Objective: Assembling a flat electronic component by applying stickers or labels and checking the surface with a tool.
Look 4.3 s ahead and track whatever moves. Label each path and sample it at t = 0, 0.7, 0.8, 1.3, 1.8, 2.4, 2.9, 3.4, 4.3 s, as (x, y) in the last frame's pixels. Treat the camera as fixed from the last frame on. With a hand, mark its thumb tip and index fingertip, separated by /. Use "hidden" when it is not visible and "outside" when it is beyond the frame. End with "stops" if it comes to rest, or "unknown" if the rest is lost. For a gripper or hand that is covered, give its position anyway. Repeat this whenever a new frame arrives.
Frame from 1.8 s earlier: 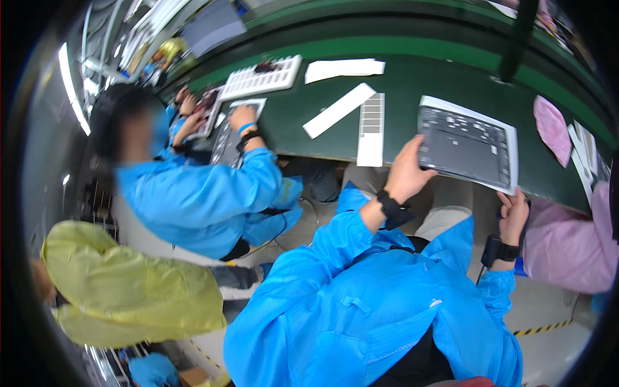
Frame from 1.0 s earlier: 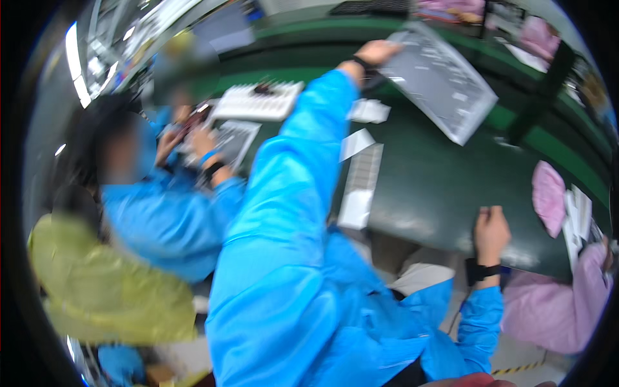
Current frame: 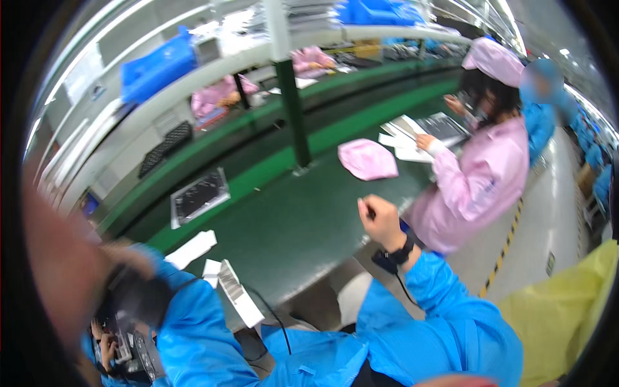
black tweezers: (370, 212) (389, 249) (384, 250) (391, 240) hidden hidden (432, 102) (448, 103) (482, 106)
left hand: (130, 155)/(119, 144) (124, 126)/(115, 113) (125, 108)/(118, 95) (86, 98)/(93, 80) (311, 1)/outside outside outside outside (349, 13)/(357, 13)
right hand: (363, 205)/(371, 212) (381, 245)/(387, 249) (377, 246)/(384, 249) (384, 238)/(389, 242) (494, 249)/(484, 256) (412, 239)/(420, 247) (420, 88)/(423, 103) outside (481, 61)/(476, 66)

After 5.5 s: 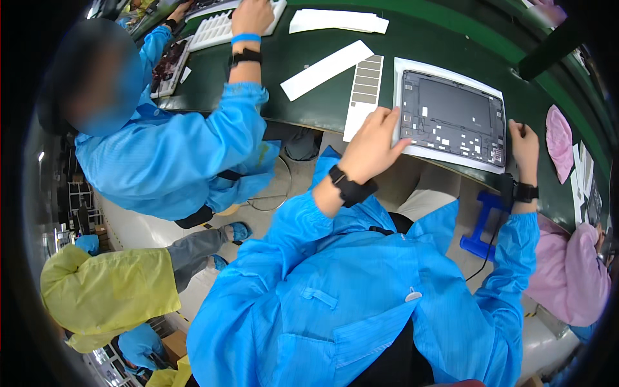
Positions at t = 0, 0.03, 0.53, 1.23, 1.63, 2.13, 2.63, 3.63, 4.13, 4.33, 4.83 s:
gray tablet housing on white liner: (451, 114) (451, 115) (451, 116) (453, 117) (461, 116) outside outside hidden hidden hidden hidden
black tweezers: (522, 131) (529, 134) (519, 156) (509, 160) (509, 170) (517, 161) (514, 168) (422, 117) (376, 108) stops
left hand: (408, 141)/(397, 110) (403, 140)/(396, 112) (400, 145)/(398, 118) (401, 107)/(394, 108) (432, 82)/(430, 91) outside outside (361, 128)/(357, 99) (363, 131)/(355, 98) (364, 132)/(357, 99) (361, 127)/(357, 96)
right hand: (508, 122)/(511, 130) (515, 125)/(515, 133) (512, 148)/(506, 155) (507, 154)/(510, 159) (506, 165)/(507, 169) (517, 151)/(517, 162) (515, 161)/(516, 163) (421, 104)/(415, 114) (363, 104)/(370, 110) (362, 105)/(370, 111) (362, 101)/(363, 101)

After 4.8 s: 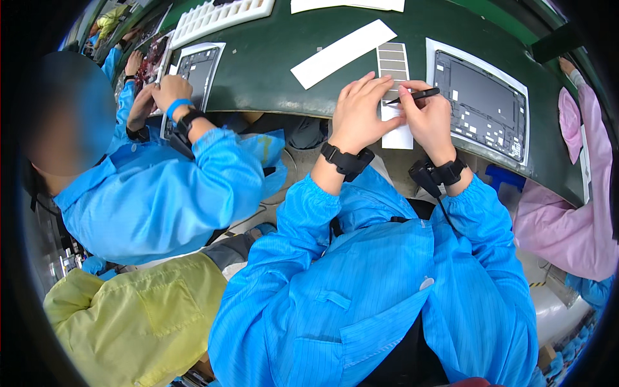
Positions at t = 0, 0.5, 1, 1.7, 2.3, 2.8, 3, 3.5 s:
black tweezers: (414, 96) (499, 105) (466, 100) (477, 103) (425, 78) (430, 83) stops
left hand: (398, 117)/(392, 83) (390, 108)/(387, 79) (426, 94)/(418, 96) (427, 97)/(416, 99) (385, 106)/(379, 71) (407, 108)/(402, 74) stops
right hand: (402, 89)/(401, 88) (497, 95)/(490, 92) (456, 92)/(452, 93) (474, 88)/(465, 95) (416, 72)/(414, 78) (423, 78)/(421, 83) stops

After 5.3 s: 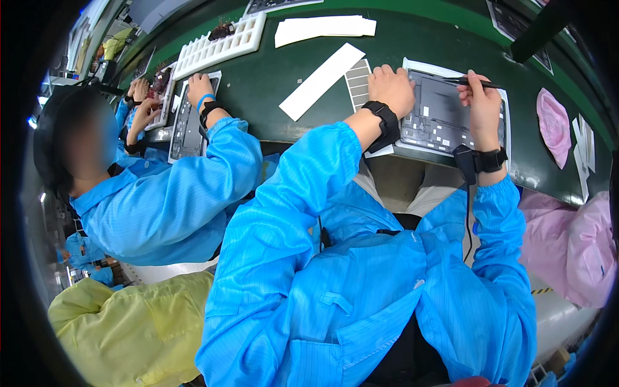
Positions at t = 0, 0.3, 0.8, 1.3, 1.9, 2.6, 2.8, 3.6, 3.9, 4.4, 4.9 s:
gray tablet housing on white liner: (453, 114) (453, 114) (453, 114) (453, 114) (453, 114) (453, 114) (453, 114) (453, 114) (453, 114) (451, 111) (461, 88)
black tweezers: (471, 82) (480, 95) (404, 91) (402, 93) (512, 103) (516, 113) (516, 111) (527, 114) (527, 115) (515, 119) (501, 125)
left hand: (412, 84)/(400, 78) (407, 84)/(394, 78) (377, 127)/(368, 97) unknown
right hand: (470, 72)/(462, 78) (482, 87)/(474, 91) (396, 87)/(396, 94) (392, 91)/(393, 98) (510, 96)/(503, 91) (515, 106)/(509, 105) (514, 107)/(509, 105) (527, 108)/(522, 106) (528, 106)/(522, 106) (509, 122)/(512, 127) (500, 128)/(503, 132)

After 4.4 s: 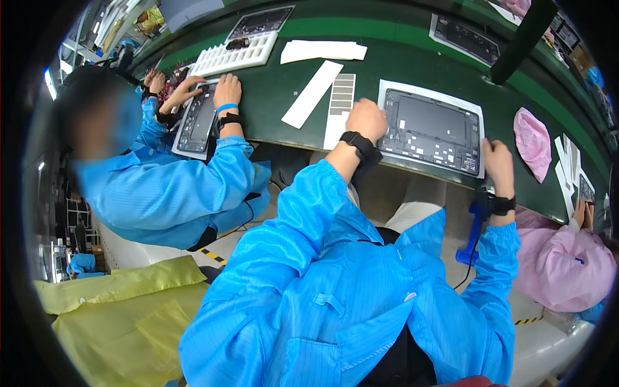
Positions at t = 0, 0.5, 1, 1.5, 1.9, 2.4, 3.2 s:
gray tablet housing on white liner: (430, 129) (441, 109) (346, 8) (349, 24) hidden hidden hidden
black tweezers: (494, 139) (479, 144) (472, 150) (469, 157) (469, 145) (460, 148) hidden
left hand: (383, 113)/(370, 113) (400, 77)/(393, 83) outside (337, 13)/(330, 14) unknown
right hand: (488, 142)/(491, 147) (479, 147)/(482, 151) (471, 148)/(476, 151) (471, 159)/(474, 161) (467, 150)/(471, 151) (461, 152)/(465, 153) (567, 128)/(560, 135)

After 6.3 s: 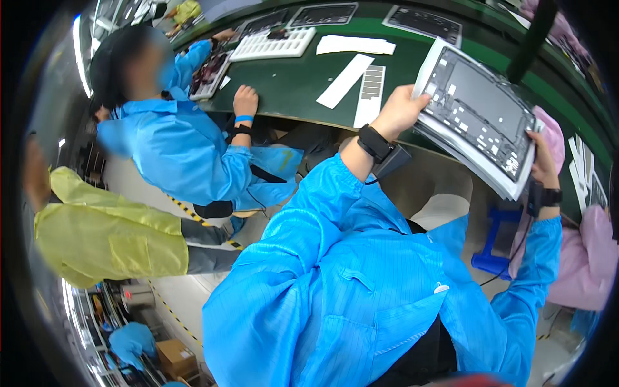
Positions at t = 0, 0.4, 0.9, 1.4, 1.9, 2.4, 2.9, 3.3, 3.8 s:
stack of tablet housings with white liners: (478, 114) (465, 122) (449, 111) stops
black tweezers: hidden (517, 123) (546, 137) (403, 100) (402, 103) (403, 104) (457, 100) (446, 113) (444, 113)
left hand: (433, 98)/(436, 100) (420, 128)/(415, 127) (377, 119)/(378, 106) (382, 124)/(375, 108) (387, 127)/(381, 101) (389, 128)/(381, 102) (388, 108)/(385, 100) (411, 112)/(401, 118) (417, 113)/(405, 115)
right hand: (533, 136)/(526, 137) (506, 118)/(504, 126) (544, 112)/(537, 121) (393, 92)/(400, 103) (390, 98)/(399, 106) (392, 97)/(397, 101) (453, 91)/(450, 92) (440, 102)/(439, 105) (440, 102)/(438, 105)

